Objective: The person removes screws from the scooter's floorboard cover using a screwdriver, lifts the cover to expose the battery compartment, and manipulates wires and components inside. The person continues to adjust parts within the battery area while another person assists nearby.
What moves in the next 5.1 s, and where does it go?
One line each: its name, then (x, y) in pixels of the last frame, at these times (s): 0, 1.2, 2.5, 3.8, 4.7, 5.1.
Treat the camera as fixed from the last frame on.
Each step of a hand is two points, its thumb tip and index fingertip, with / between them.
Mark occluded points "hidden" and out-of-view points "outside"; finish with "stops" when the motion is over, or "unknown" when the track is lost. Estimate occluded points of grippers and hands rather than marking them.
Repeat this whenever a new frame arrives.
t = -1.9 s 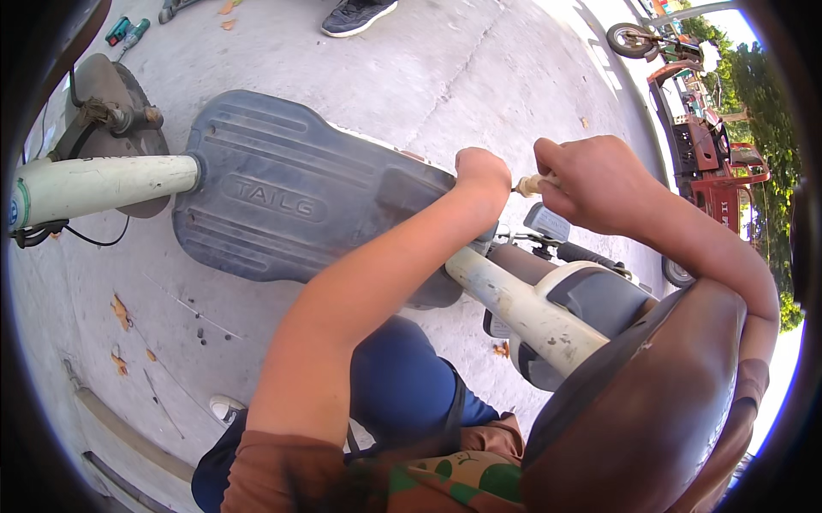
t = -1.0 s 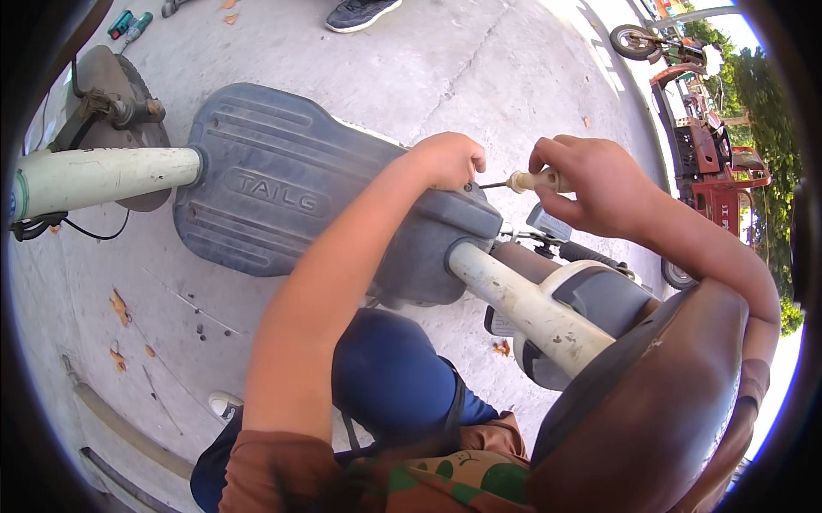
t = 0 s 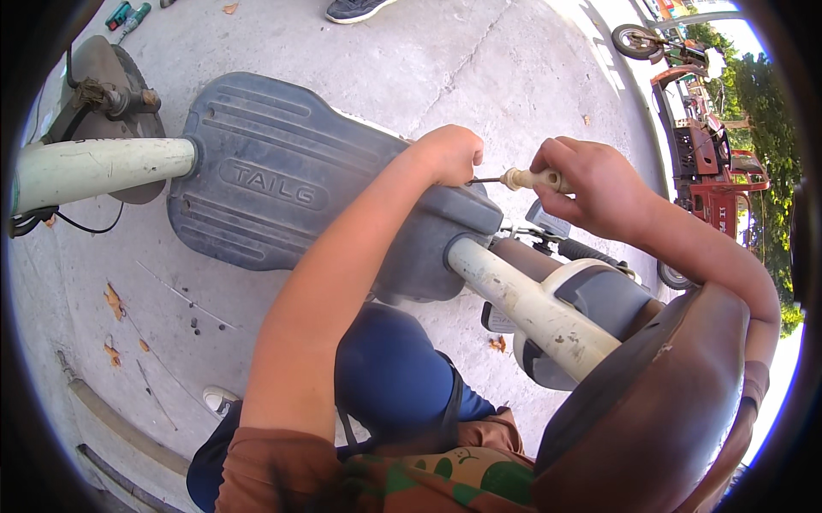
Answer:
cream-handled screwdriver: (520, 180) (510, 186) (508, 180) (517, 179) (500, 189) (502, 187)
left hand: (461, 174)/(475, 165) (465, 165)/(475, 167) (466, 178)/(478, 175) (461, 172)/(474, 169) (456, 170)/(477, 178) (457, 173)/(483, 180)
right hand: (544, 190)/(544, 170) (534, 213)/(531, 189) (534, 202)/(533, 189) (545, 200)/(538, 179) (533, 217)/(520, 202) (536, 223)/(522, 194)

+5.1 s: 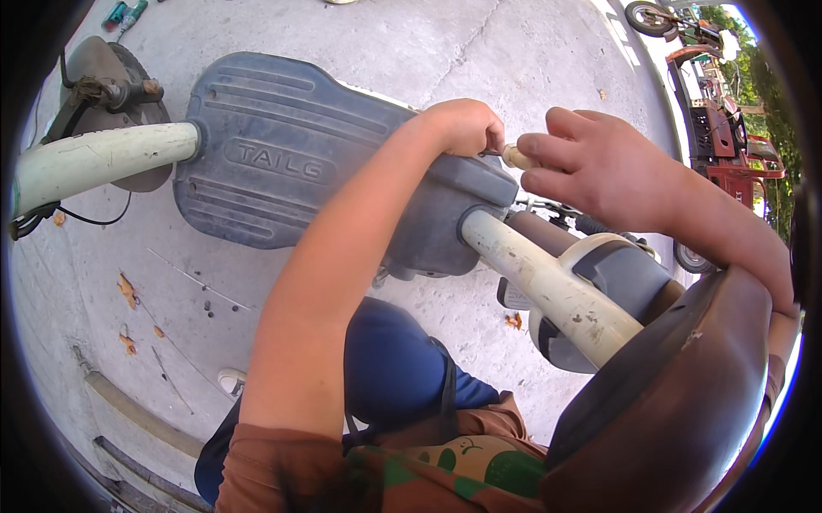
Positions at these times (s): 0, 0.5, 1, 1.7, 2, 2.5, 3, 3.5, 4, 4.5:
cream-handled screwdriver: (516, 156) (518, 153) (525, 150) (548, 160) (548, 161) (549, 163) (550, 162) (538, 137) (396, 75) (458, 367)
left hand: (470, 145)/(496, 151) (467, 139)/(492, 148) (469, 147)/(494, 152) (482, 151)/(501, 150) (494, 111)/(501, 105) (203, 300)/(203, 293) (209, 316)/(205, 307) (170, 395)/(170, 380) (222, 265)/(232, 253) (375, 251)/(384, 246)
right hand: (552, 194)/(537, 163) (551, 175)/(534, 153) (560, 167)/(548, 154) (580, 158)/(573, 148) (582, 160)/(573, 150) (582, 157)/(577, 152) (580, 152)/(574, 146) (568, 122)/(569, 108) (512, 62)/(505, 17) (481, 390)/(486, 378)

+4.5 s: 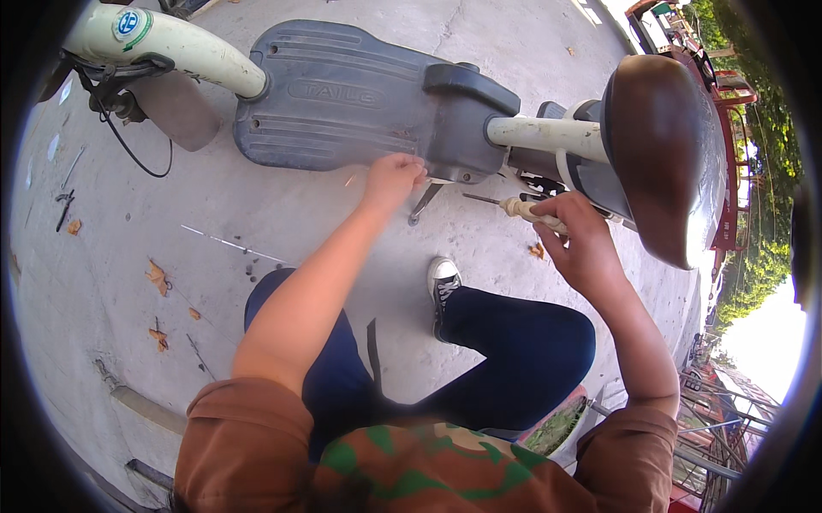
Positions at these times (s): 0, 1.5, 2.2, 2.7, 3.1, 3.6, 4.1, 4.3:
cream-handled screwdriver: (518, 208) (510, 193) (503, 184) (492, 179) (495, 183) (502, 187) (504, 186) (496, 185)
left hand: (418, 166)/(423, 164) (476, 181)/(481, 182) (445, 186)/(443, 183) (444, 182)/(435, 170) (436, 178)/(434, 163) (434, 178)/(436, 166) (432, 166)/(441, 170) (432, 164)/(440, 167)
right hand: (541, 226)/(542, 209) (520, 202)/(528, 192) (511, 188)/(518, 202) (511, 190)/(511, 178) (497, 173)/(514, 189) (508, 189)/(525, 185) (517, 186)/(521, 184) (510, 201)/(508, 185)

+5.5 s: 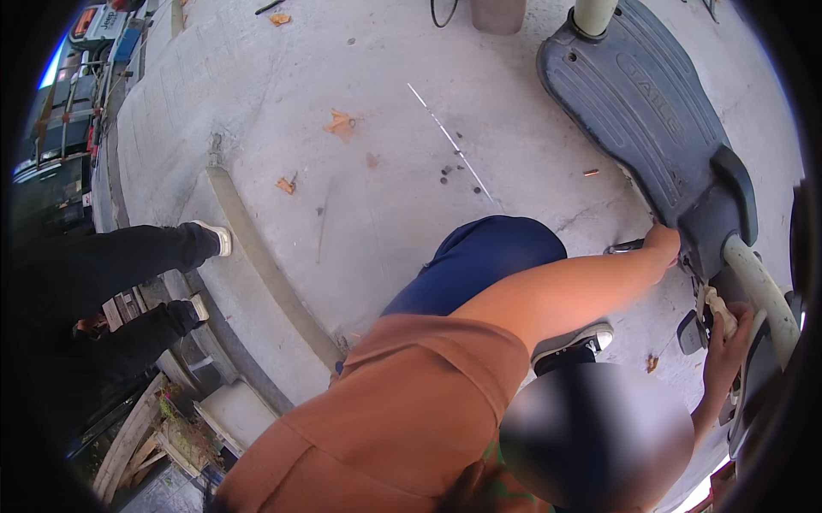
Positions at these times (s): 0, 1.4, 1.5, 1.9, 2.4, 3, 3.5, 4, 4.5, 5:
left hand: (668, 232)/(673, 234) (713, 276)/(703, 304) (714, 272)/(705, 299) (714, 271)/(708, 292) stops
right hand: (722, 311)/(729, 303) (707, 322)/(720, 311) (709, 321)/(723, 312) (719, 325)/(731, 313) (715, 329)/(730, 318) (715, 324)/(732, 310) (716, 320)/(730, 313) (714, 316)/(728, 305) (714, 322)/(731, 308) (723, 314)/(735, 305)

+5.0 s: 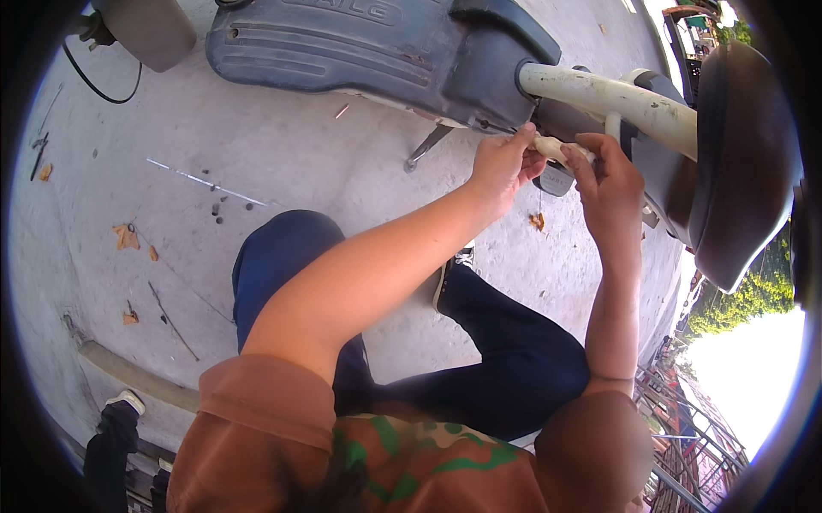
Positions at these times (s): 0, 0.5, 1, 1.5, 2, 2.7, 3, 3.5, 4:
cream-handled screwdriver: (543, 145) (540, 144) (538, 145) (532, 151) (534, 150) (528, 130) (530, 124) (525, 128) (530, 123)
left hand: (531, 122)/(539, 141) (530, 120)/(533, 134) (516, 127)/(526, 143) (465, 140)/(470, 146) (440, 124)/(443, 127) (512, 131)/(527, 115) (515, 138)/(527, 118) (526, 139)/(534, 114) (523, 139)/(532, 111)
right hand: (568, 154)/(580, 136) (564, 167)/(568, 143) (558, 174)/(560, 154) (554, 185)/(549, 165) (561, 179)/(558, 164) (558, 151)/(550, 137) (555, 146)/(559, 116) (541, 141)/(545, 118) (533, 138)/(548, 108)

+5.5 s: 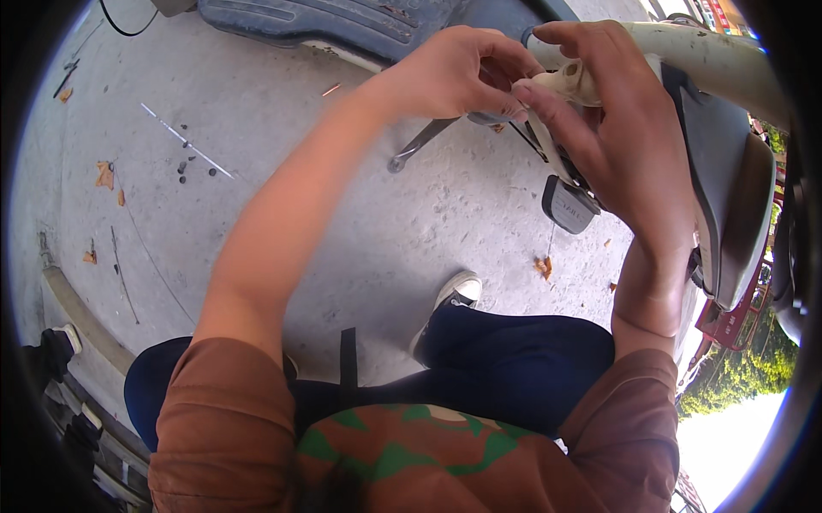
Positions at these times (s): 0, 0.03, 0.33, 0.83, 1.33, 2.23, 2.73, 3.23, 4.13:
cream-handled screwdriver: (545, 85) (544, 84) (530, 92) (528, 94) (541, 109) (538, 108) (542, 117) (537, 111) (590, 159)
left hand: (521, 116)/(535, 77) (523, 116)/(533, 78) (527, 122)/(538, 83) (523, 105)/(545, 68) (473, 100)/(478, 87) (476, 121)/(470, 100) (483, 112)/(477, 101) (482, 110)/(476, 104) (451, 68)/(446, 87)
right hand: (530, 88)/(540, 33) (530, 85)/(541, 33) (535, 85)/(539, 38) (532, 87)/(541, 41) (546, 112)/(549, 61) (565, 101)/(560, 69) (567, 110)/(576, 71) (558, 118)/(564, 78) (640, 106)/(676, 79)

